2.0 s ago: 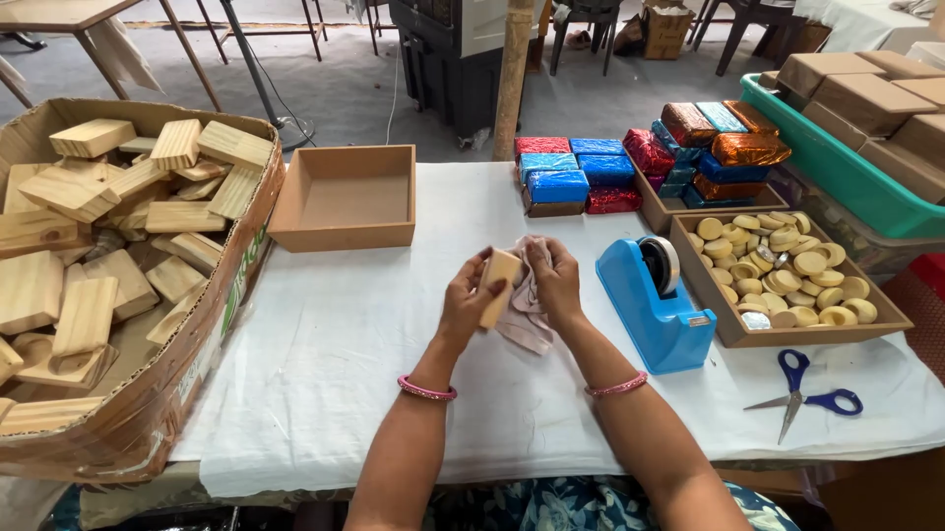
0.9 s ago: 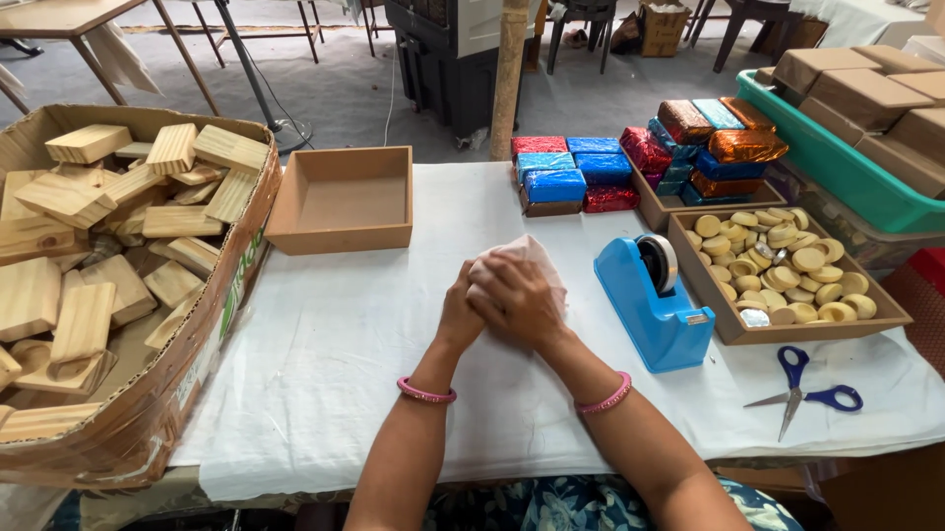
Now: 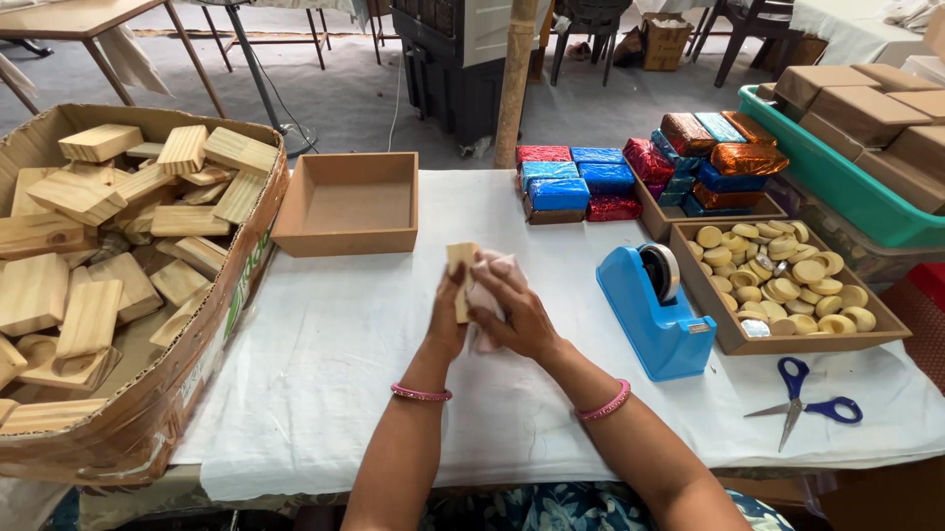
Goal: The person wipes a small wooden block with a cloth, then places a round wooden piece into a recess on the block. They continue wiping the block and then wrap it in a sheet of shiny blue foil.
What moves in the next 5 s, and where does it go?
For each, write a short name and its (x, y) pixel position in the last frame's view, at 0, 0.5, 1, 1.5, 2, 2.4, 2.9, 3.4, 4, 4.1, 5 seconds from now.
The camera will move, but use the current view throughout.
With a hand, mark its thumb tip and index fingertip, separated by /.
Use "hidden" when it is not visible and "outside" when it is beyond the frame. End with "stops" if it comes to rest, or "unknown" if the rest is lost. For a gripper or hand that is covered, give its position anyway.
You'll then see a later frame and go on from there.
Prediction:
wooden block with swivel lid: (462, 280) (467, 276) (468, 270) (499, 288) (472, 269) (480, 269) (498, 294) (471, 268) (440, 260) (441, 261) (449, 266)
pale pink cloth: (498, 292) (491, 312) (496, 288) (537, 268) (501, 246) (485, 277) (546, 256) (500, 264) (476, 297) (484, 291) (501, 288)
left hand: (443, 263)/(469, 256) (448, 265)/(465, 249) (448, 263)/(458, 241) (470, 268)/(504, 273) (461, 269)/(484, 265) (478, 275)/(474, 252) (489, 276)/(510, 277) (453, 270)/(478, 266) (422, 265)/(443, 254) stops
right hand: (471, 310)/(470, 273) (482, 286)/(481, 269) (471, 303)/(478, 260) (521, 265)/(530, 236) (489, 294)/(479, 253) (494, 297)/(494, 289) (507, 274)/(517, 232) (478, 305)/(465, 284) (476, 328)/(469, 312) (478, 327)/(469, 312) (505, 309)/(500, 303)

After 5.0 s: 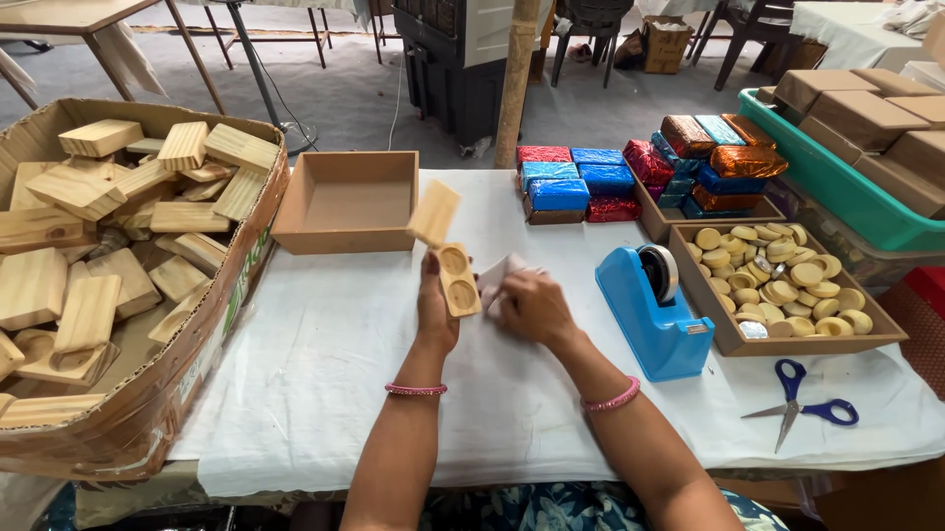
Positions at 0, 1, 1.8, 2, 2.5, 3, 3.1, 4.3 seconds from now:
wooden block with swivel lid: (450, 263) (479, 280) (499, 307) (495, 303) (484, 292) (495, 289) (497, 290) (488, 290)
pale pink cloth: (502, 285) (522, 295) (536, 286) (525, 288) (537, 278) (538, 293) (524, 315) (515, 321)
left hand: (426, 257)/(447, 248) (454, 262)/(472, 251) (495, 275)/(510, 265) (477, 269)/(499, 260) (481, 282)/(479, 250) (503, 313)/(506, 275) (501, 312)/(506, 275) (500, 285)/(494, 264)
right hand: (505, 306)/(500, 300) (486, 316)/(475, 301) (520, 274)/(518, 258) (483, 302)/(484, 268) (509, 287)/(498, 265) (514, 272)/(506, 261) (517, 268)/(507, 262) (519, 293)/(505, 272)

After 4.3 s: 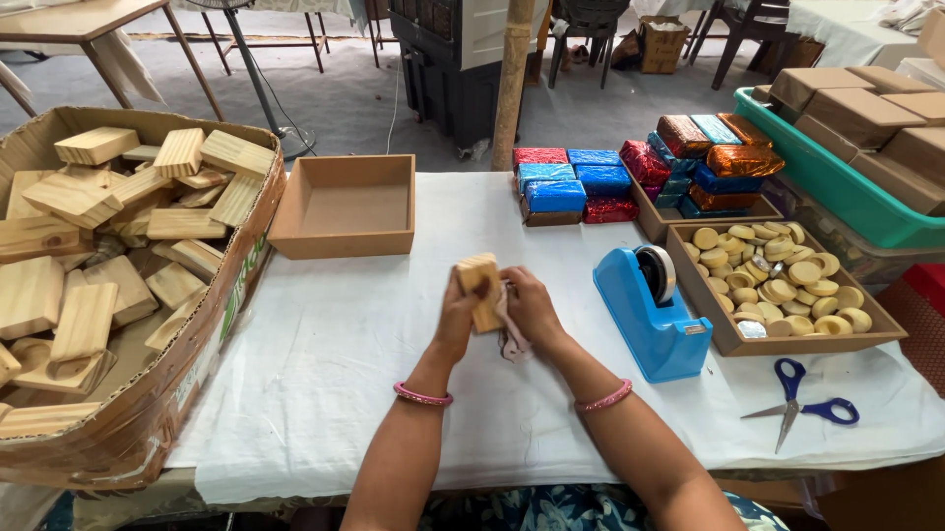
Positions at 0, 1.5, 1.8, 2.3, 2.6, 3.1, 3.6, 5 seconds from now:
wooden block with swivel lid: (481, 291) (458, 290) (452, 288) (455, 291) (472, 309) (442, 277) (461, 275) (488, 287)
pale pink cloth: (509, 322) (486, 337) (486, 337) (464, 295) (490, 299) (483, 310) (478, 302) (524, 278)
left hand: (493, 286)/(487, 265) (444, 265)/(439, 246) (421, 263)/(445, 245) (427, 267)/(442, 249) (458, 270)/(476, 250) (451, 265)/(439, 261) (451, 267)/(452, 246) (486, 288)/(478, 264)
right hand: (513, 293)/(499, 273) (469, 300)/(464, 291) (469, 298)/(461, 296) (457, 323)/(452, 287) (485, 281)/(490, 247) (469, 303)/(479, 274) (472, 298)/(476, 260) (521, 262)/(526, 252)

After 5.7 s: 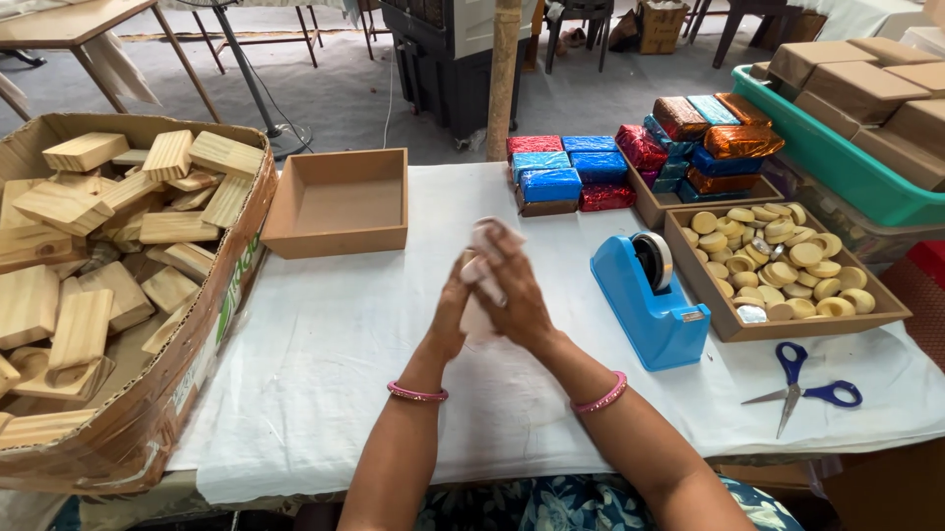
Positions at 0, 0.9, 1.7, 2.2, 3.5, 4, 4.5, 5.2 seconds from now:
wooden block with swivel lid: hidden (486, 275) (469, 254) (470, 250) (444, 256) (464, 251) (444, 263) (483, 284)
pale pink cloth: (487, 268) (534, 253) (466, 291) (479, 287) (460, 301) (468, 290) (492, 331) (501, 283)
left hand: (457, 262)/(472, 242) (481, 274)/(462, 254) (435, 264)/(451, 240) (443, 267)/(453, 253) (424, 255)/(452, 241) (446, 257)/(461, 234) (466, 262)/(433, 241) (505, 300)/(491, 264)
right hand: (468, 294)/(468, 257) (519, 246)/(532, 236) (466, 324)/(452, 307) (475, 311)/(464, 297) (467, 322)/(451, 307) (470, 298)/(460, 264) (491, 320)/(477, 318) (496, 269)/(495, 260)

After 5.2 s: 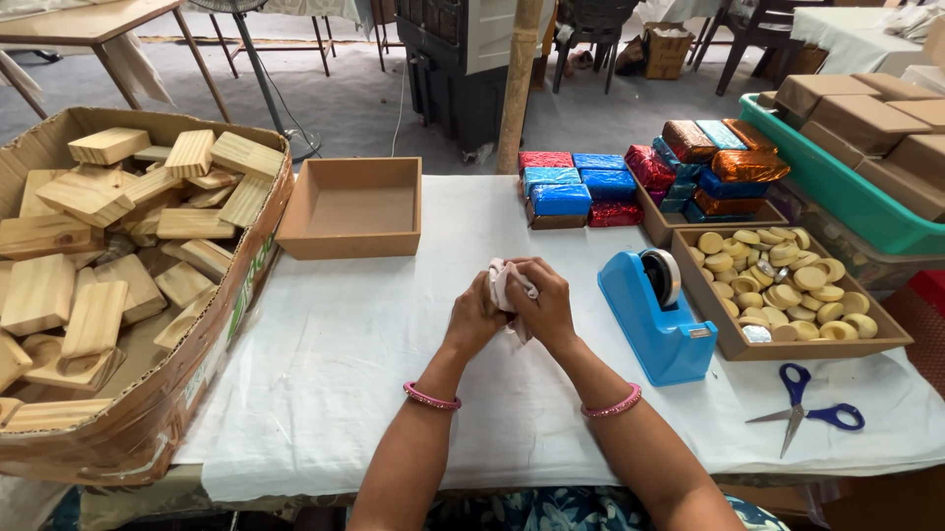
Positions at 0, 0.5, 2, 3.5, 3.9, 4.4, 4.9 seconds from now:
wooden block with swivel lid: (492, 295) (496, 292) (451, 281) (480, 301) (447, 284) (496, 290) (480, 320)
pale pink cloth: (511, 295) (520, 294) (496, 316) (500, 304) (488, 323) (535, 280) (489, 283)
left hand: (514, 312)/(501, 275) (511, 310)/(497, 277) (433, 271)/(439, 260) (488, 281)/(484, 257) (411, 273)/(417, 265) (487, 282)/(494, 277) (469, 283)/(494, 279)
right hand: (507, 281)/(506, 271) (527, 272)/(519, 262) (483, 297)/(484, 282) (498, 280)/(495, 256) (471, 312)/(473, 282) (535, 254)/(535, 249) (488, 292)/(491, 261)

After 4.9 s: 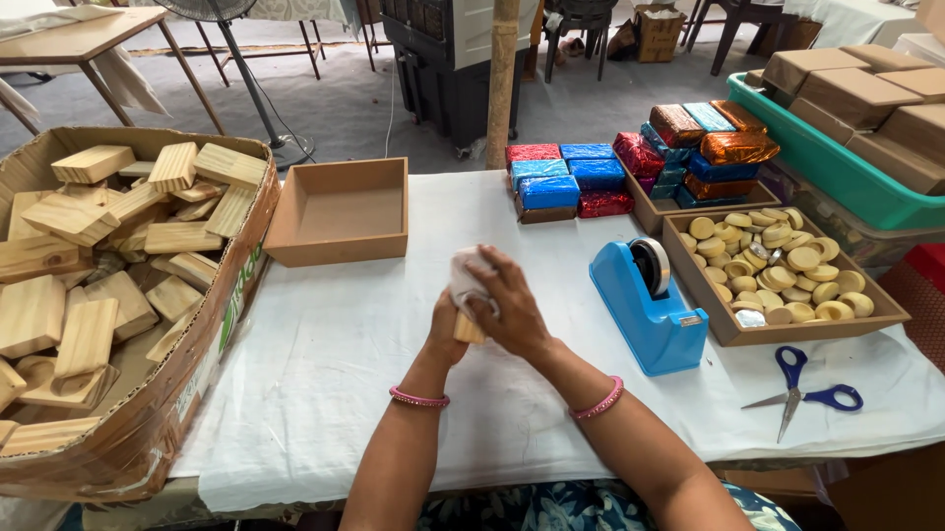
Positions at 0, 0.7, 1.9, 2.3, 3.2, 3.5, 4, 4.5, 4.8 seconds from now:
wooden block with swivel lid: (471, 317) (450, 284) (452, 288) (478, 297) (473, 298) (476, 296) (495, 313) (491, 304) (492, 305)
pale pink cloth: (474, 280) (525, 278) (579, 311) stops
small round wooden cup piece: hidden hidden hidden (560, 249) (484, 333) (485, 326) (492, 345) (485, 331) (488, 332)
left hand: (458, 281)/(484, 276) (429, 272)/(459, 269) (436, 270)/(444, 258) (459, 279)/(467, 262) (459, 274)/(468, 266) (451, 271)/(468, 265) (469, 270)/(512, 279) (443, 267)/(471, 263) (445, 269)/(474, 266)
right hand: (476, 289)/(478, 257) (523, 279)/(521, 250) (758, 256)/(753, 243) (568, 252)/(571, 237) (482, 336)/(476, 325) (487, 317)/(484, 308) (531, 259)/(532, 239) (507, 291)/(510, 285) (509, 292)/(513, 294)

